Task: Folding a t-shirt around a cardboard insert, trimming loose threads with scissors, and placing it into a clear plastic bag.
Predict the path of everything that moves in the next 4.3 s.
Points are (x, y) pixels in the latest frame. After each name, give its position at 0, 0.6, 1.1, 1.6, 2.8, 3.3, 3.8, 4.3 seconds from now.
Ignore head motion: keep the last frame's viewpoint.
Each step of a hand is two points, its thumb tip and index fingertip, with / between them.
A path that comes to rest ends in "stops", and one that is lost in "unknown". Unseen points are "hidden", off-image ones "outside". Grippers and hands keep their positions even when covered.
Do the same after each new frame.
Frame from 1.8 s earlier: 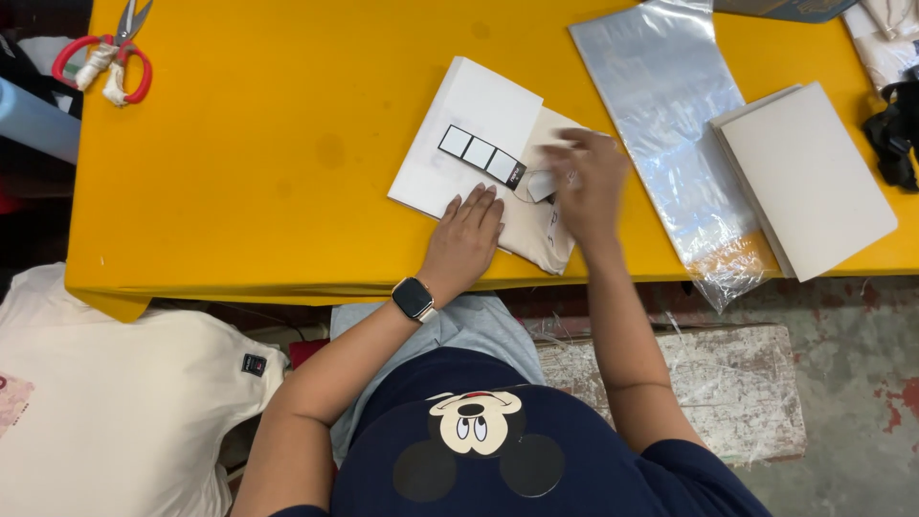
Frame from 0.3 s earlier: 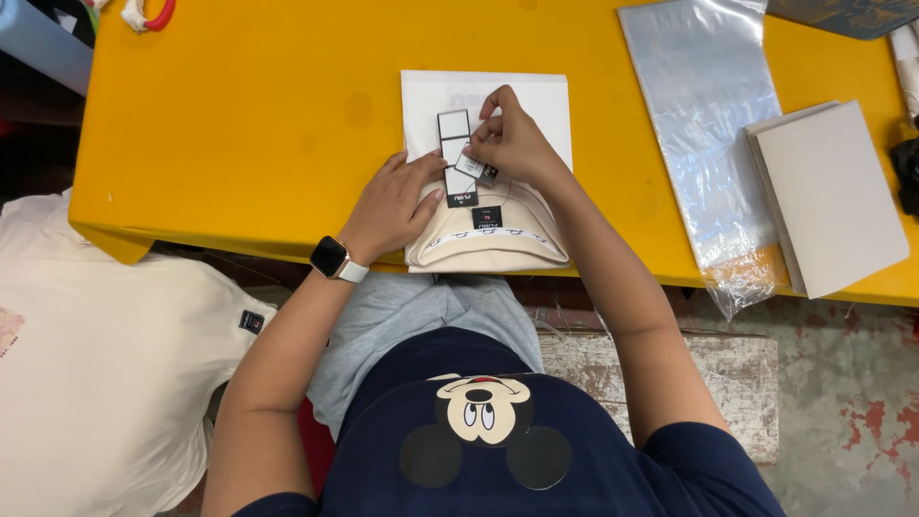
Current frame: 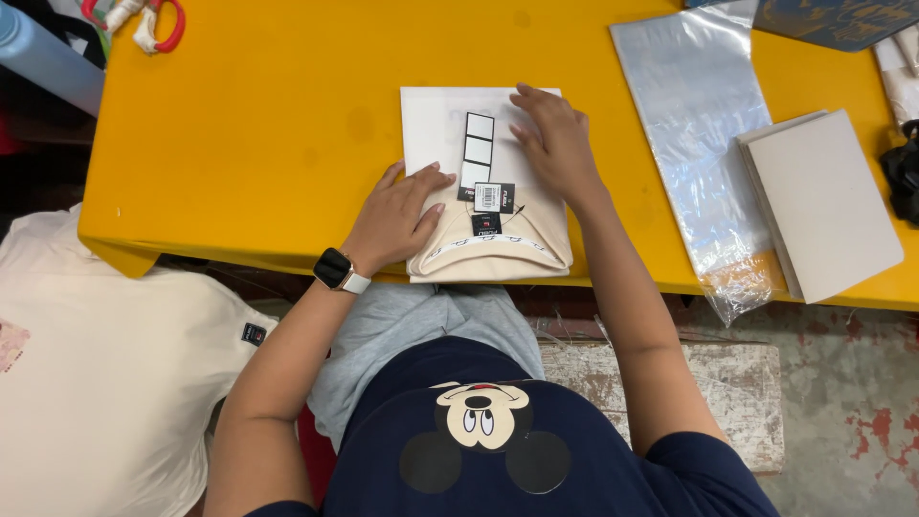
folded cream t-shirt with white paper and tags: (485, 184) (481, 191) (476, 191) (506, 222) (512, 230) stops
clear plastic bag: hidden hidden hidden (693, 143) (453, 3) outside (464, 20) (474, 43)
left hand: (439, 207)/(450, 178) (495, 138)/(480, 96) (479, 127)/(459, 98) (493, 179)/(471, 136) (431, 44)/(430, 19) (466, 48)/(449, 16) (431, 40)/(444, 32) (444, 80)/(454, 72)
right hand: (510, 128)/(511, 102) (512, 139)/(509, 121) (534, 124)/(539, 94) (632, 50)/(635, 51) (517, 32)/(507, 20) (516, 45)/(506, 45) (520, 54)/(515, 38) (570, 90)/(548, 79)

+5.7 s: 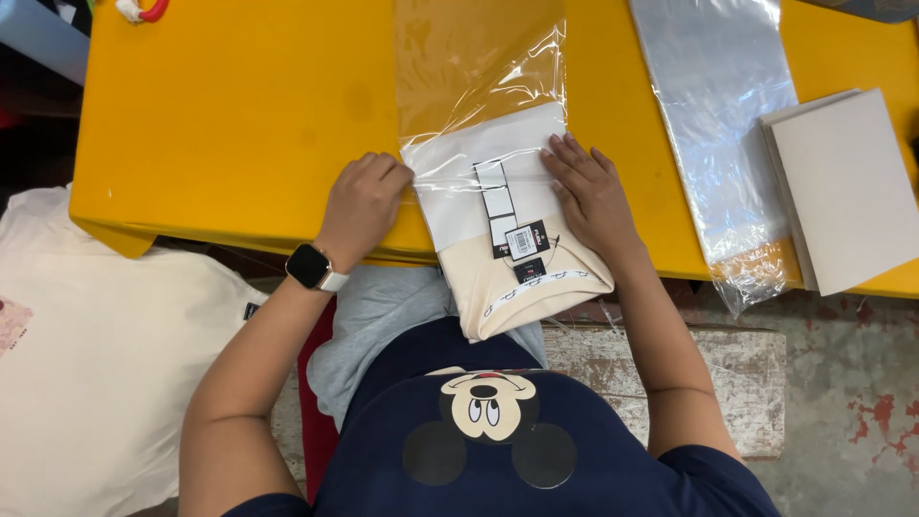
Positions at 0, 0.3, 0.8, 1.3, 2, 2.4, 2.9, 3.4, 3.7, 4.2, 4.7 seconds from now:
folded cream t-shirt with white paper and tags: (508, 218) (506, 218) (502, 217) (493, 212) (503, 203) (493, 204) (501, 204) (499, 199) (499, 199) (508, 199) (484, 153)
clear plastic bag: (481, 83) (484, 92) (476, 76) (464, 87) (468, 81) (454, 90) (453, 90) (451, 97) (452, 108) (477, 124) (469, 136)
left hand: (399, 178)/(407, 183) (407, 202)/(420, 202) (379, 159)/(390, 162) (385, 173)/(390, 168) (386, 174)/(392, 174) (398, 188)/(401, 188) (403, 186)/(409, 189) (428, 214)/(428, 219) (454, 223)/(455, 229) (476, 259)/(484, 250) (479, 269)/(506, 247)
right hand: (556, 182)/(541, 153) (567, 197)/(552, 167) (539, 181)/(523, 156) (509, 215)/(502, 181) (430, 247)/(428, 232) (528, 187)/(513, 156) (541, 173)/(539, 148) (577, 138)/(571, 138) (598, 152)/(596, 154) (575, 305)/(599, 203) (557, 245)/(567, 196)

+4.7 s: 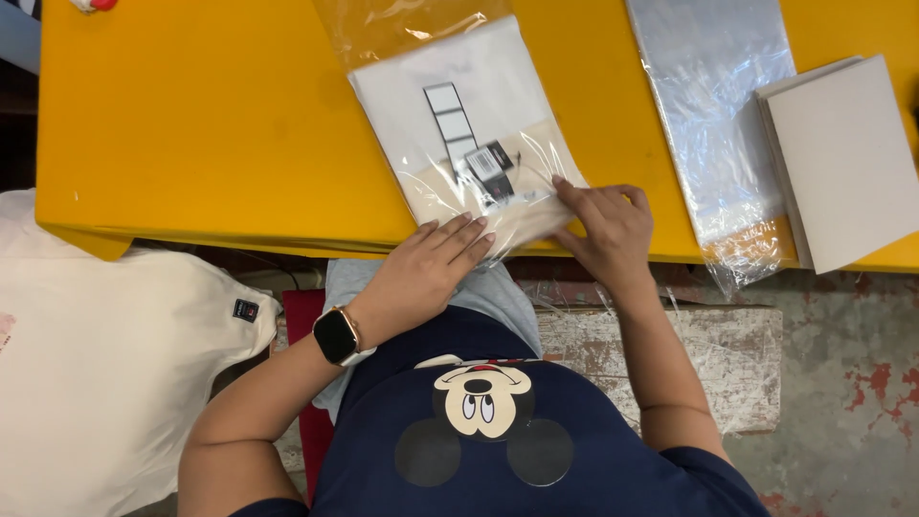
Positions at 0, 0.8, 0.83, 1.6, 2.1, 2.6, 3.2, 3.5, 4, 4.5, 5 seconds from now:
folded cream t-shirt with white paper and tags: (467, 141) (439, 131) (437, 136) (428, 124) (464, 139) (536, 220) (494, 175) (495, 168) outside (495, 55) (507, 44)
clear plastic bag: (452, 122) (431, 127) (430, 131) (443, 137) (489, 147) (525, 187) (496, 147) (496, 147) outside (494, 106) (506, 89)
left hand: (465, 262)/(492, 238) (529, 288)/(555, 262) (534, 294)/(561, 267) (567, 286)/(599, 261) (369, 167)/(343, 133) (474, 187)/(463, 137) (379, 47)/(363, 61) (436, 64)/(409, 54) unknown
right hand: (547, 233)/(556, 182) (604, 245)/(528, 209) (603, 242)/(527, 207) (610, 193)/(530, 171) (632, 208)/(606, 168) (622, 141)/(619, 108) (610, 74)/(613, 92) (576, 58)/(581, 80) (664, 12)/(670, 26) (563, 135)/(567, 111) (547, 131)/(548, 117)

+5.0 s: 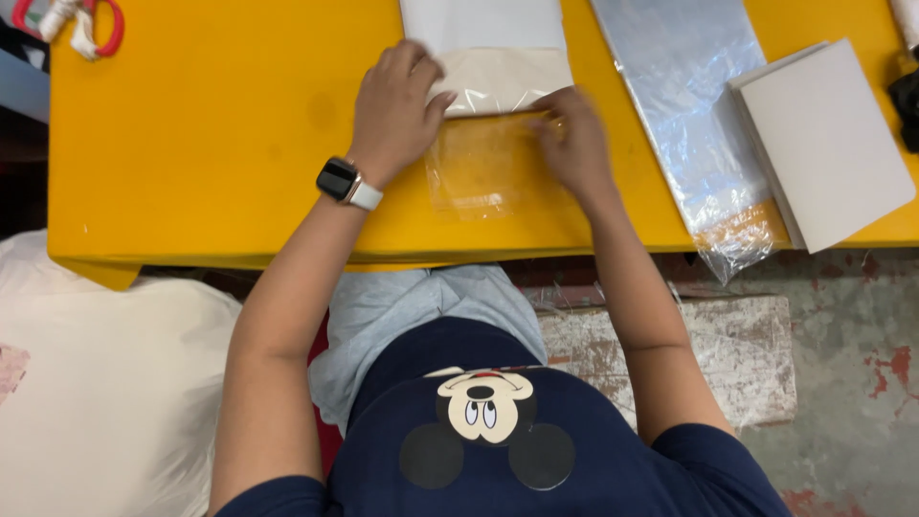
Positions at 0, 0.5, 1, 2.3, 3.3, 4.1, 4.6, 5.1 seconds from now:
folded cream t-shirt with white paper and tags: (485, 46) (499, 74) (495, 80) (498, 84) (496, 51) (500, 122) (498, 119) (493, 116)
clear plastic bag: (488, 89) (504, 116) (503, 121) (500, 127) (499, 94) (501, 131) (498, 119) (493, 116)
left hand: (454, 100)/(440, 79) (471, 135)/(473, 72) (468, 144)/(469, 85) (470, 146)/(474, 85) (462, 163)/(470, 109) (425, 199)/(447, 196) (419, 146)/(415, 161) (415, 138)/(412, 147)
right hand: (531, 126)/(531, 112) (436, 201)/(437, 196) (424, 212)/(422, 207) (676, 340)/(671, 356) (581, 157)/(557, 126) (613, 169)/(586, 174) (597, 130)/(585, 150) (576, 125)/(578, 150)

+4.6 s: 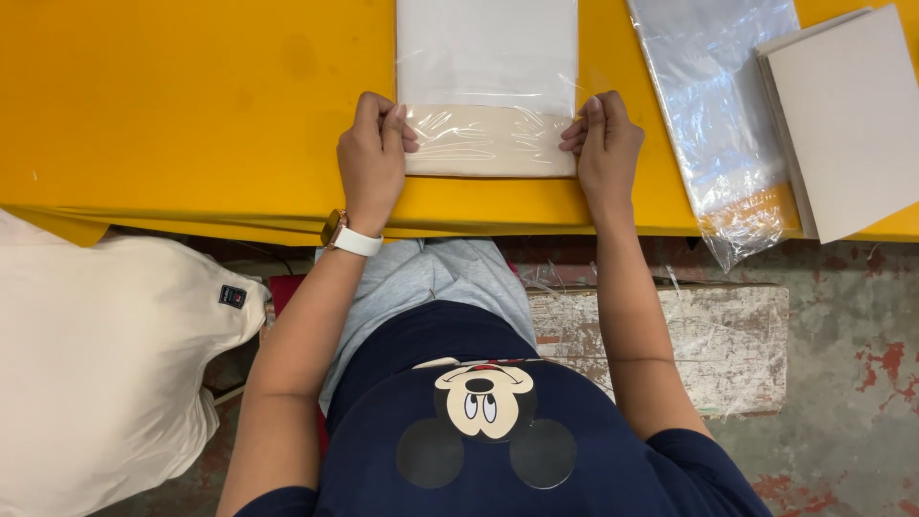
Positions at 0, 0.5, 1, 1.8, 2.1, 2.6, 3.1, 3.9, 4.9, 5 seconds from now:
folded cream t-shirt with white paper and tags: (488, 82) (484, 80) (480, 69) (471, 55) (471, 54) (467, 52) (461, 68) (447, 82) (460, 66) (462, 58)
clear plastic bag: (488, 82) (484, 80) (480, 69) (471, 55) (471, 54) (467, 52) (461, 68) (447, 82) (460, 66) (462, 58)
left hand: (399, 108)/(394, 125) (397, 99)/(394, 109) (392, 105)/(398, 115) (386, 100)/(392, 105) (383, 99)/(385, 93) (383, 103)/(385, 98) (374, 112)/(378, 107) (351, 125)/(361, 132) (419, 63)/(400, 5) (461, 89)/(454, 15)
right hand: (597, 99)/(582, 121) (576, 94)/(576, 121) (607, 90)/(587, 107) (602, 72)/(584, 92) (582, 68)/(576, 92) (579, 63)/(579, 84) (567, 96)/(568, 117) (577, 111)/(562, 114) (549, 101)/(547, 117) (550, 98)/(550, 116)

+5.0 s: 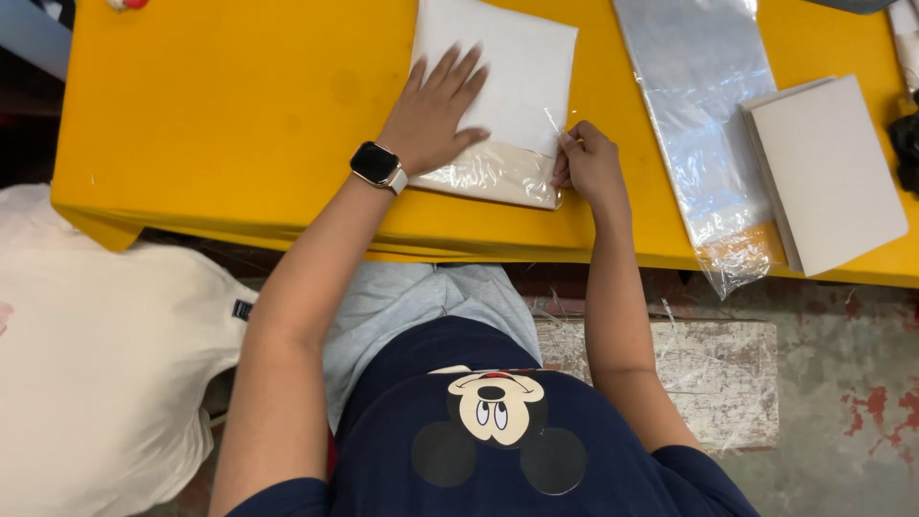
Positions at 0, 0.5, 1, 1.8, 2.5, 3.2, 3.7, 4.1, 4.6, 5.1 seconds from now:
folded cream t-shirt with white paper and tags: (491, 101) (468, 138) (472, 136) (472, 144) (471, 131) (467, 132) (465, 132) (466, 129) (472, 139) (465, 109)
clear plastic bag: (491, 101) (468, 138) (472, 136) (472, 144) (471, 131) (467, 132) (465, 132) (466, 129) (472, 139) (465, 109)
left hand: (491, 126)/(488, 64) (479, 177)/(462, 95) (489, 187)/(478, 94) (467, 95)/(452, 50) (457, 197)/(456, 144) (456, 205)/(424, 127) (445, 154)/(433, 112) (465, 162)/(455, 107) (466, 115)/(454, 66) (425, 57)/(385, 29)
right hand: (566, 139)/(566, 154) (558, 160)/(552, 141) (481, 119)/(472, 70) (481, 100)/(476, 57) (548, 152)/(555, 181) (533, 181)/(553, 137) (539, 158)/(556, 118) (481, 155)/(495, 100) (471, 118)/(470, 73) (533, 69)/(559, 54)

